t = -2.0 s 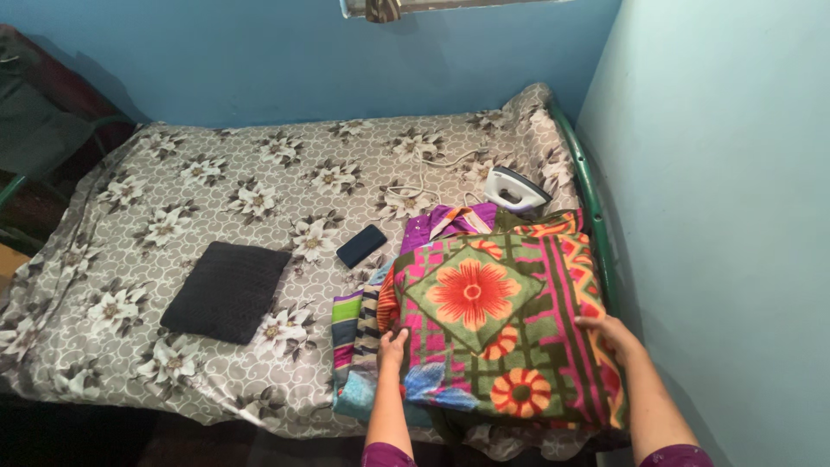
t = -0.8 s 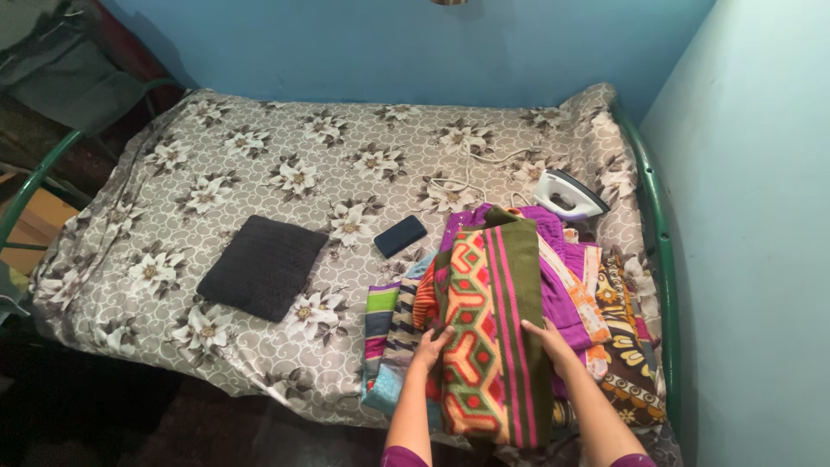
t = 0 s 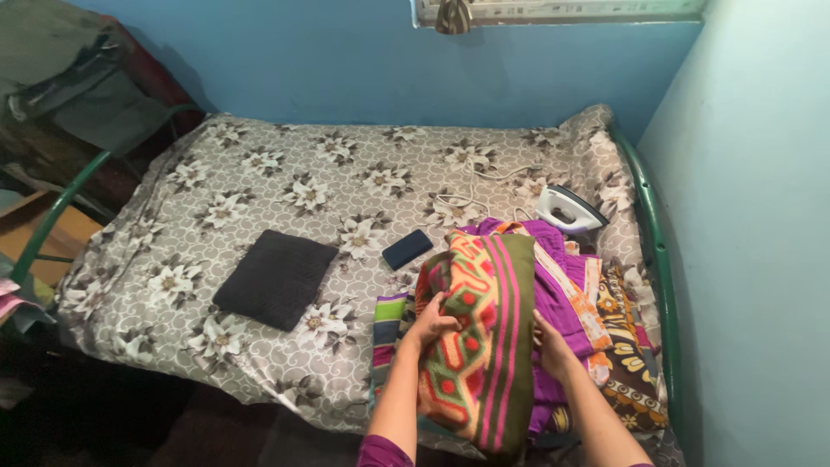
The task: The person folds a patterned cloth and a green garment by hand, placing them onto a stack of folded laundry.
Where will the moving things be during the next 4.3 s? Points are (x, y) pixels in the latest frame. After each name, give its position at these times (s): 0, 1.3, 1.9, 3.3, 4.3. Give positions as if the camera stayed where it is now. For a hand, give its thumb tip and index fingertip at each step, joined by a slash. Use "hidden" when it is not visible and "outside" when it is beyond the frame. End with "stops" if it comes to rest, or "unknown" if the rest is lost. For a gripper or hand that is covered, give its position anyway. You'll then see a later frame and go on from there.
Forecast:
green patterned fleece blanket: (480, 340) (481, 335) (477, 305) (376, 286) (359, 280)
left hand: (457, 324)/(451, 292) (422, 274)/(431, 249) (383, 286)/(411, 288) (247, 257)/(258, 247) (221, 280)/(229, 265)
right hand: (533, 305)/(519, 319) (523, 293)/(499, 294) (532, 272)/(502, 263) (485, 218)/(471, 213) (447, 198)/(429, 200)

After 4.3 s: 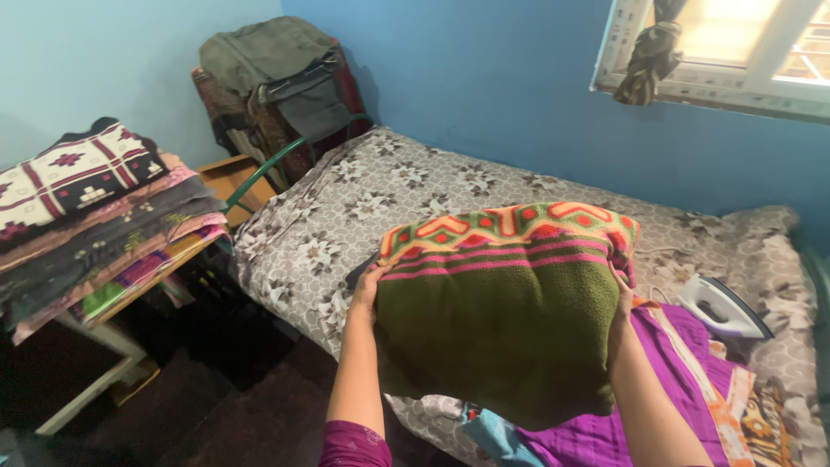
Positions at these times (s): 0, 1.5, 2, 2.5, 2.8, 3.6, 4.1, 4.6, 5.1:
green patterned fleece blanket: (501, 311) (443, 312) (418, 323) (401, 335) (395, 335) (355, 343) (323, 359) (293, 377) (259, 400)
left hand: (387, 267)/(394, 256) (321, 302)/(327, 293) (289, 332)/(296, 321) (268, 353)/(271, 338) (258, 358)/(262, 343) (209, 380)/(219, 362) (169, 403)/(174, 387) (124, 429)/(139, 408) outside/(98, 447)
right hand: (611, 265)/(590, 260) (525, 240)/(513, 243) (486, 240)/(473, 242) (462, 244)/(447, 246) (455, 246)/(436, 245) (413, 249)/(397, 250) (379, 257)/(365, 259) (352, 275)/(336, 278) (318, 289)/(306, 291)

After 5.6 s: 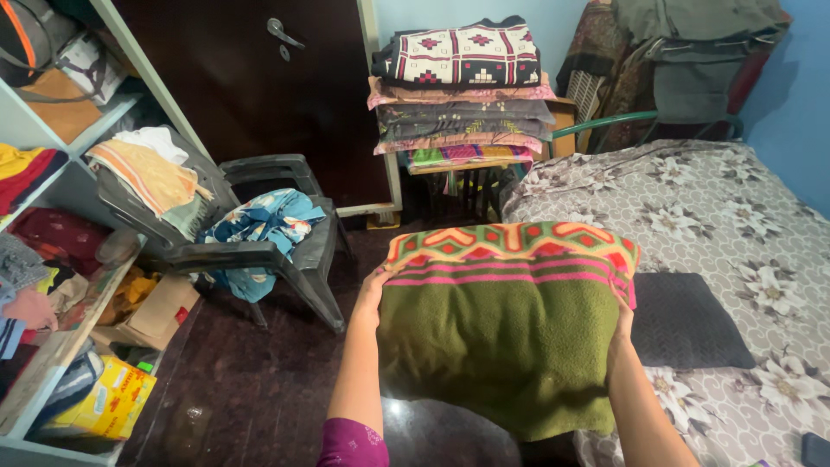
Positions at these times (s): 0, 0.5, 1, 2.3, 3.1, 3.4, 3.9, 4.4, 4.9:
green patterned fleece blanket: (501, 326) (504, 318) (519, 299) (524, 267) (492, 230) (483, 223) (471, 216) (478, 196) (485, 180)
left hand: (391, 270)/(399, 265) (397, 265)/(406, 259) (411, 254)/(418, 248) (419, 229)/(425, 220) (395, 188)/(404, 182) (388, 181)/(397, 176) (379, 173)/(387, 169) (390, 158)/(395, 153) (396, 145)/(400, 139)
right hand: (613, 283)/(595, 276) (612, 275)/(595, 267) (618, 253)/(600, 247) (617, 222)/(599, 221) (583, 194)/(568, 194) (572, 190)/(558, 190) (559, 181)/(545, 180) (564, 162)/(551, 159) (563, 141)/(550, 142)

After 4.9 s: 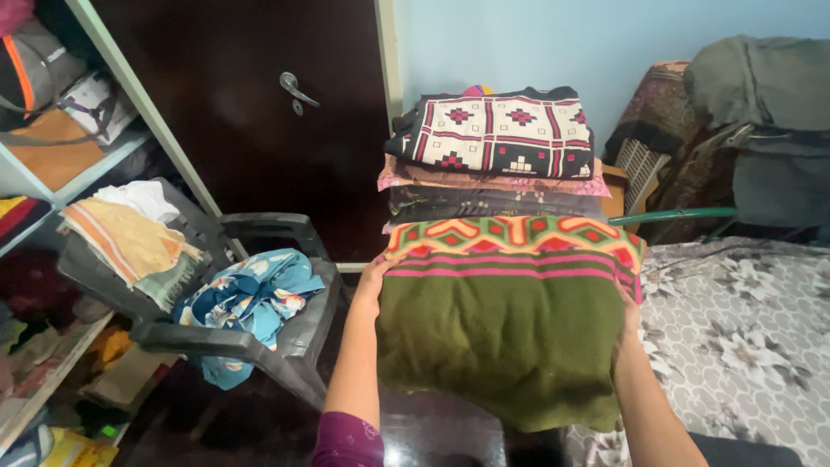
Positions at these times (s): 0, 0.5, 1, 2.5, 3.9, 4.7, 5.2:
green patterned fleece blanket: (504, 318) (506, 295) (511, 278) (510, 192) (523, 131) (527, 147) (516, 151)
left hand: (393, 260)/(401, 249) (398, 241)/(403, 232) (404, 226)/(408, 221) (405, 141)/(409, 133) (421, 90)/(415, 78) (452, 80)/(442, 68) (490, 93)/(471, 80)
right hand: (615, 279)/(597, 273) (616, 257)/(595, 252) (620, 241)/(603, 237) (625, 162)/(607, 155) (616, 76)/(621, 75) (608, 89)/(626, 78) (531, 96)/(552, 81)

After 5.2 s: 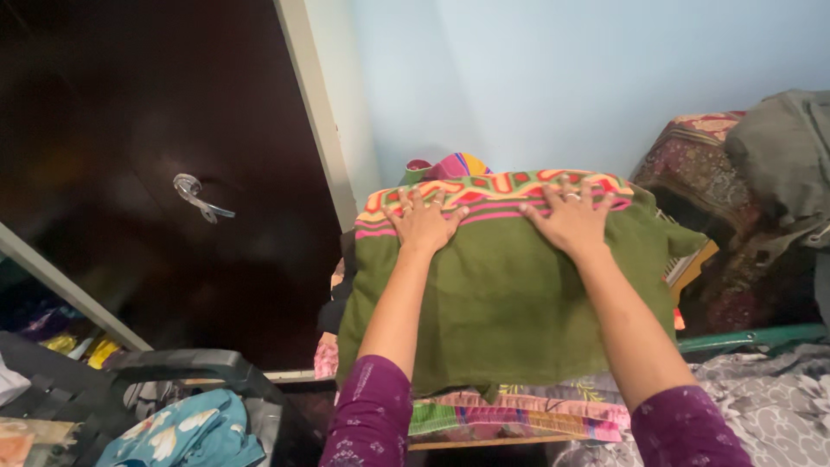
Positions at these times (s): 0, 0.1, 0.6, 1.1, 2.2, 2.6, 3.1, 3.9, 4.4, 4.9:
left hand: (465, 210)/(438, 188) (465, 211)/(439, 191) (469, 213)/(444, 199) (465, 211)/(445, 202) (468, 212)/(447, 200) (464, 212)/(446, 197) (524, 216)/(502, 193) (517, 213)/(497, 191) (511, 208)/(493, 185) (508, 207)/(490, 186)
right hand: (522, 210)/(546, 184) (533, 208)/(557, 187) (542, 216)/(565, 198) (538, 217)/(561, 202) (538, 221)/(564, 205) (535, 225)/(562, 206) (536, 227)/(565, 206) (532, 220)/(556, 203) (532, 208)/(550, 191) (538, 201)/(563, 192)

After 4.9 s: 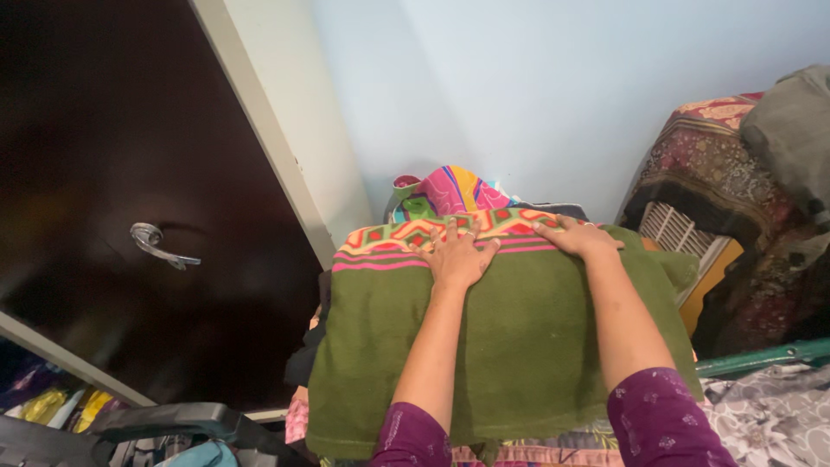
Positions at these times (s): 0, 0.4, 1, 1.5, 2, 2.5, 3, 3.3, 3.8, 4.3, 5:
green patterned fleece blanket: (503, 324) (500, 327) (503, 329) (505, 334) (510, 337) (516, 344) (518, 341) (521, 338) (523, 333) stops
left hand: (497, 243)/(476, 219) (500, 245)/(478, 221) (502, 247)/(482, 223) (493, 252)/(481, 228) (485, 258)/(477, 230) (447, 270)/(420, 248) (450, 271)/(425, 247) (454, 267)/(432, 245) (449, 269)/(437, 246) (441, 261)/(424, 248) (439, 250)/(417, 240)
right hand: (533, 229)/(561, 214) (553, 227)/(572, 220) (538, 248)/(554, 232) (491, 283)/(505, 247) (488, 289)/(505, 253) (490, 295)/(510, 257) (481, 287)/(507, 250) (482, 281)/(510, 245) (484, 277)/(513, 243) (484, 277)/(512, 243) (493, 274)/(522, 242)

